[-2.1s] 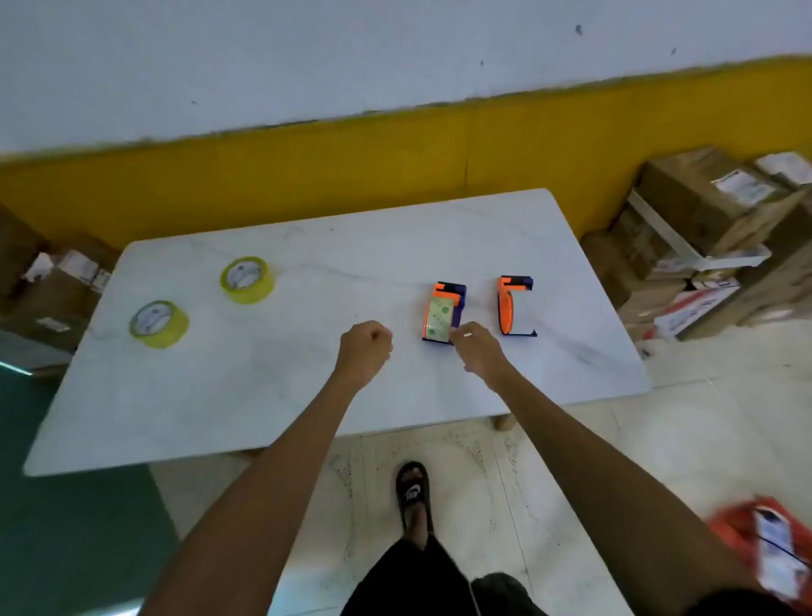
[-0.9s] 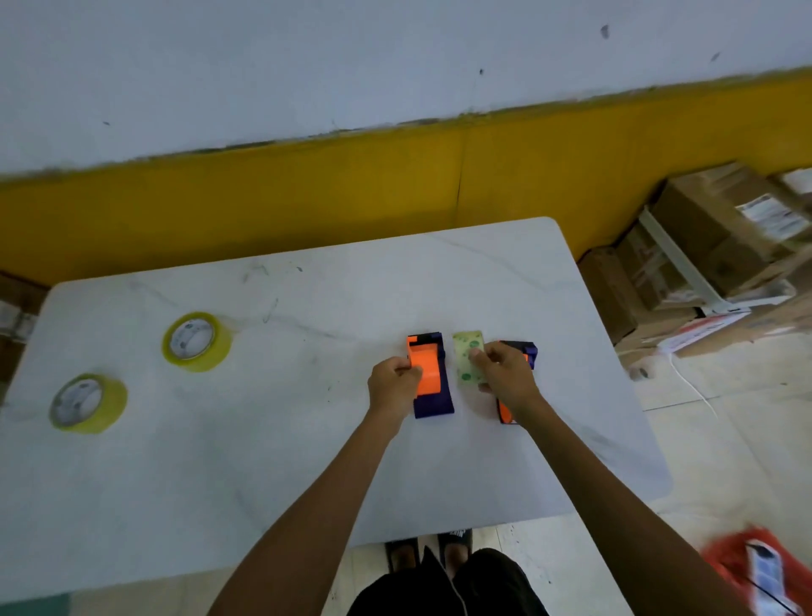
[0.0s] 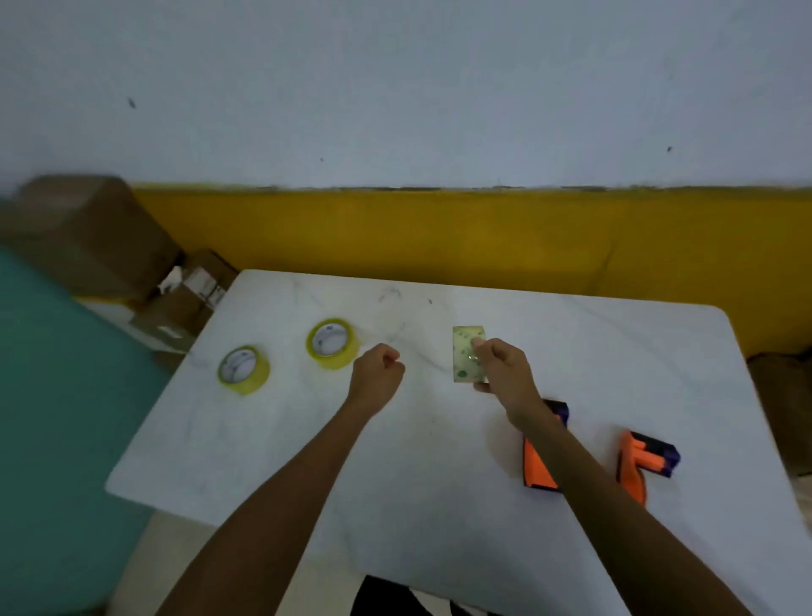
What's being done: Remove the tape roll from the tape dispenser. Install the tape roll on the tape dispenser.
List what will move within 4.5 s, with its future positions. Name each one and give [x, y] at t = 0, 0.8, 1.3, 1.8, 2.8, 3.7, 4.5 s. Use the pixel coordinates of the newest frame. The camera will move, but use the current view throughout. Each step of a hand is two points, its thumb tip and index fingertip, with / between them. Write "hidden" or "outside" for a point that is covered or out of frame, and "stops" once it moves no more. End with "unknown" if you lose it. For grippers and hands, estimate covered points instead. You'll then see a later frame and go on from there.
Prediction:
thin green-patterned tape roll: [468, 353] [336, 351] [345, 359] [320, 344] [309, 352] stops
yellow tape roll: [332, 343] [326, 339] [328, 336] [292, 307] [373, 303] [590, 449] [603, 447]
left hand: [396, 369]/[398, 362] [315, 343]/[321, 335] [329, 349]/[326, 351] [281, 300]/[286, 315] [358, 299]/[365, 306] [598, 449]/[589, 463] [605, 420]/[589, 425]
right hand: [477, 340]/[476, 364] [346, 339]/[341, 355] [353, 347]/[351, 364] [336, 338]/[327, 340] [373, 262]/[377, 268] [603, 398]/[597, 404] [647, 412]/[628, 413]

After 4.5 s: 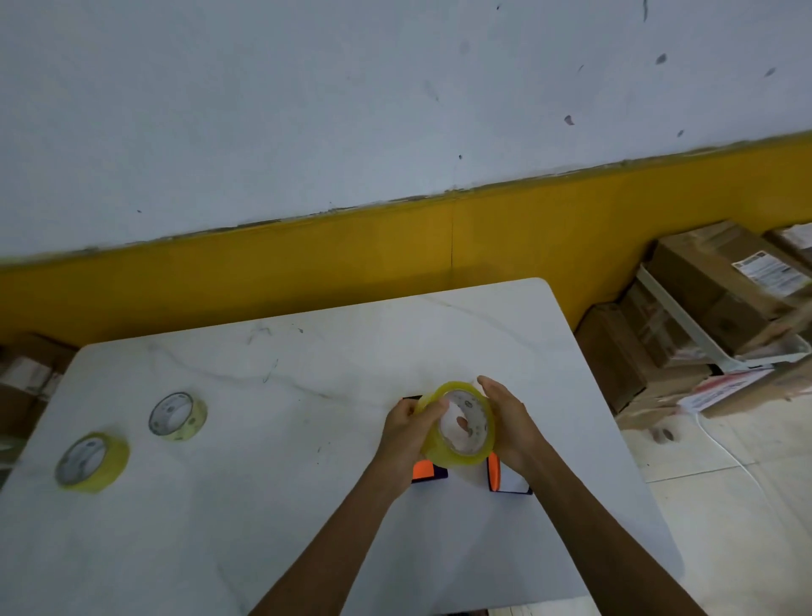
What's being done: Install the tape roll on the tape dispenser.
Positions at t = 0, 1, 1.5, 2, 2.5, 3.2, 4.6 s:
yellow tape roll: [458, 423] [459, 428] [429, 440] [412, 446] [409, 443] [412, 449] [405, 432]
orange and blue tape dispenser: [426, 460] [426, 460] [412, 428] [412, 432] [410, 430] [409, 430] [415, 424]
left hand: [446, 400]/[439, 408] [401, 443]/[398, 439] [402, 429]/[402, 444] [408, 429]/[404, 453] [416, 434]/[405, 451] [412, 420]/[390, 447] [436, 437]/[394, 436]
right hand: [481, 382]/[467, 388] [451, 391]/[444, 401] [426, 403]/[423, 406] [411, 411]/[409, 415] [414, 404]/[429, 405] [427, 411]/[428, 417] [434, 384]/[436, 389]

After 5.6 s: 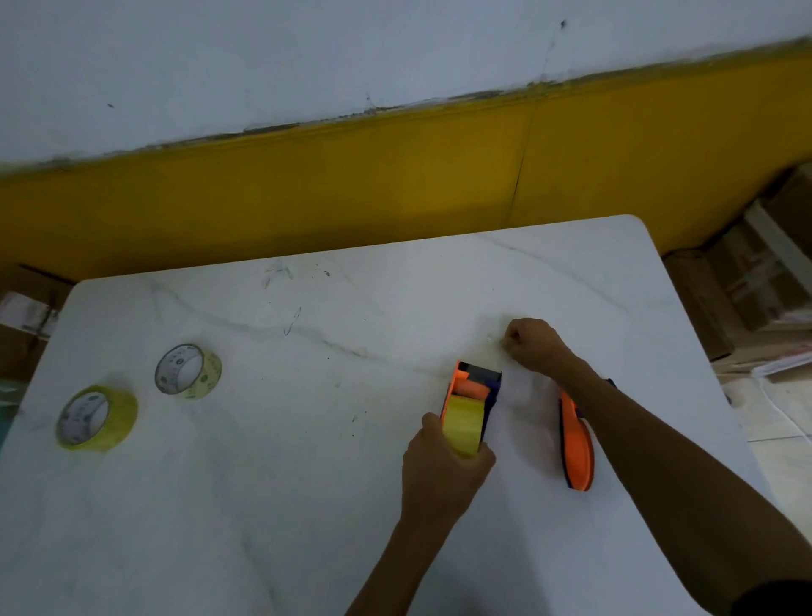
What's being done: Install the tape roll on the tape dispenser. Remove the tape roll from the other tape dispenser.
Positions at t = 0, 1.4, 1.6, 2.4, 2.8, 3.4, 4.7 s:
thin white tape roll: [604, 451] [604, 451] [604, 451] [604, 451] [604, 451] [596, 452] [613, 434]
yellow tape roll: [463, 425] [461, 412] [467, 403] [467, 428] stops
orange and blue tape dispenser: [579, 438] [579, 438] [579, 438] [579, 438] [579, 438] [595, 430] [600, 449]
left hand: [490, 440]/[452, 434] [487, 418]/[450, 416] [498, 407]/[453, 402] [480, 361]/[456, 344] [566, 424]/[570, 426] [593, 459]/[598, 459] [614, 416]/[609, 414]
right hand: [510, 340]/[516, 347] [470, 358]/[486, 418] [489, 359]/[497, 417] [553, 369]/[554, 384] [634, 436]/[627, 444] [634, 455]/[628, 462] [655, 428]/[646, 431]

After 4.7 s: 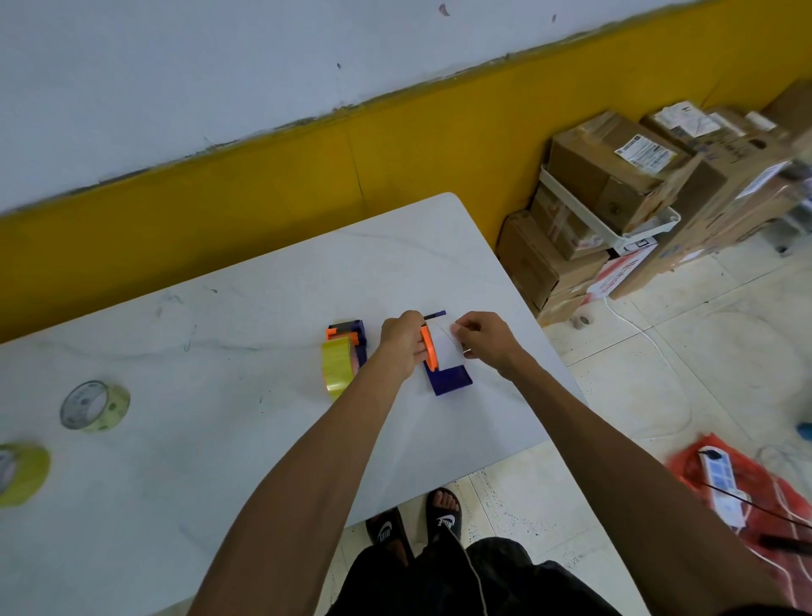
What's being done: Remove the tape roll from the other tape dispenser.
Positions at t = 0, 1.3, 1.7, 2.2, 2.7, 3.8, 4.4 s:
thin white tape roll: [445, 344] [493, 327] [453, 254] [312, 291] [151, 386] [31, 485] [62, 466]
orange and blue tape dispenser: [436, 356] [452, 375] [440, 353] stops
left hand: [423, 324]/[426, 326] [459, 314]/[466, 333] [447, 237]/[434, 232] [288, 276]/[285, 277] [112, 380]/[114, 378] outside [27, 462]/[38, 462]
right hand: [455, 325]/[455, 331] [507, 309]/[502, 314] [467, 228]/[458, 239] [309, 265]/[308, 279] [130, 361]/[133, 377] [5, 469]/[3, 481] [43, 450]/[40, 457]

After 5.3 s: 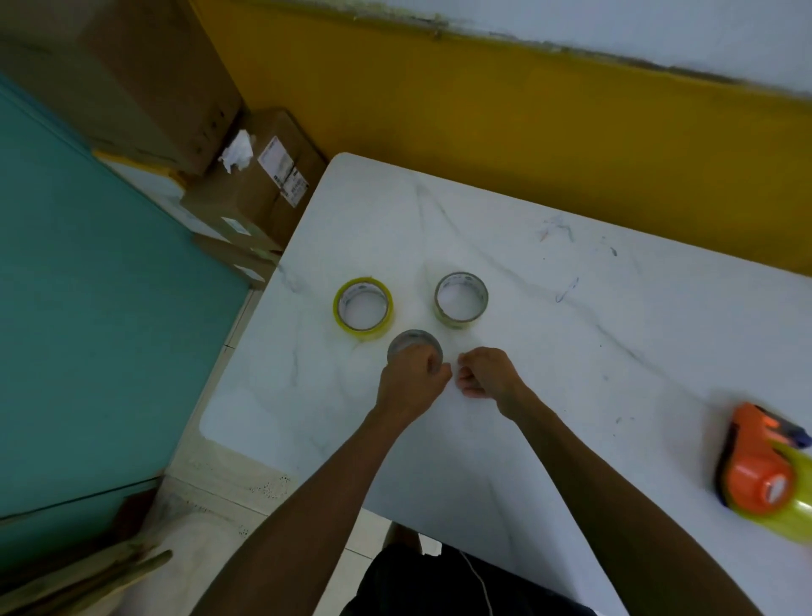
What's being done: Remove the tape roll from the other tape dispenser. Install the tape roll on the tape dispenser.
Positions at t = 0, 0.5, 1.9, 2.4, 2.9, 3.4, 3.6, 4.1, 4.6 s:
yellow tape roll: [364, 307] [367, 294] [365, 255] [461, 270] [753, 413] outside outside outside outside
left hand: [445, 364]/[433, 371] [384, 297]/[380, 302] [348, 235]/[342, 237] [469, 245]/[454, 248] outside outside outside outside outside
right hand: [460, 359]/[460, 366] [461, 337]/[456, 342] [459, 282]/[452, 293] [513, 244]/[500, 257] outside outside outside outside outside

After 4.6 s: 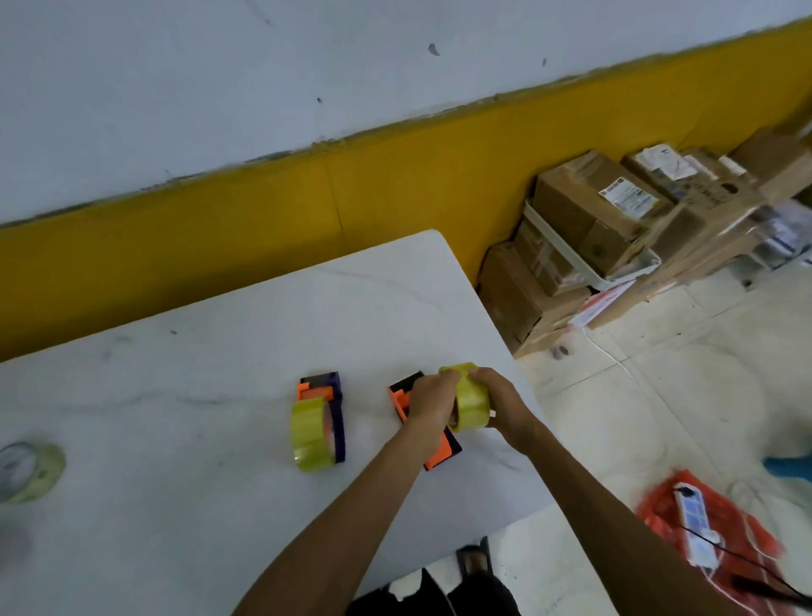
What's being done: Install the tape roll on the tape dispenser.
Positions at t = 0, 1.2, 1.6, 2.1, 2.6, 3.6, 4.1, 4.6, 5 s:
yellow tape roll: [467, 396] [457, 417] [457, 419] [460, 420] [436, 430] [432, 443] stops
left hand: [458, 375]/[455, 384] [401, 431]/[407, 424] [404, 423]/[415, 416] [408, 424]/[413, 417] [411, 429]/[420, 420] [409, 431]/[423, 435] [432, 449]/[426, 441] [434, 449]/[428, 439] [436, 440]/[432, 440]
right hand: [472, 371]/[460, 372] [456, 395]/[451, 395] [455, 397]/[449, 396] [462, 396]/[451, 394] [438, 403]/[432, 401] [435, 416]/[433, 421] [410, 407]/[420, 411] [414, 408]/[417, 410] [422, 406]/[424, 413]

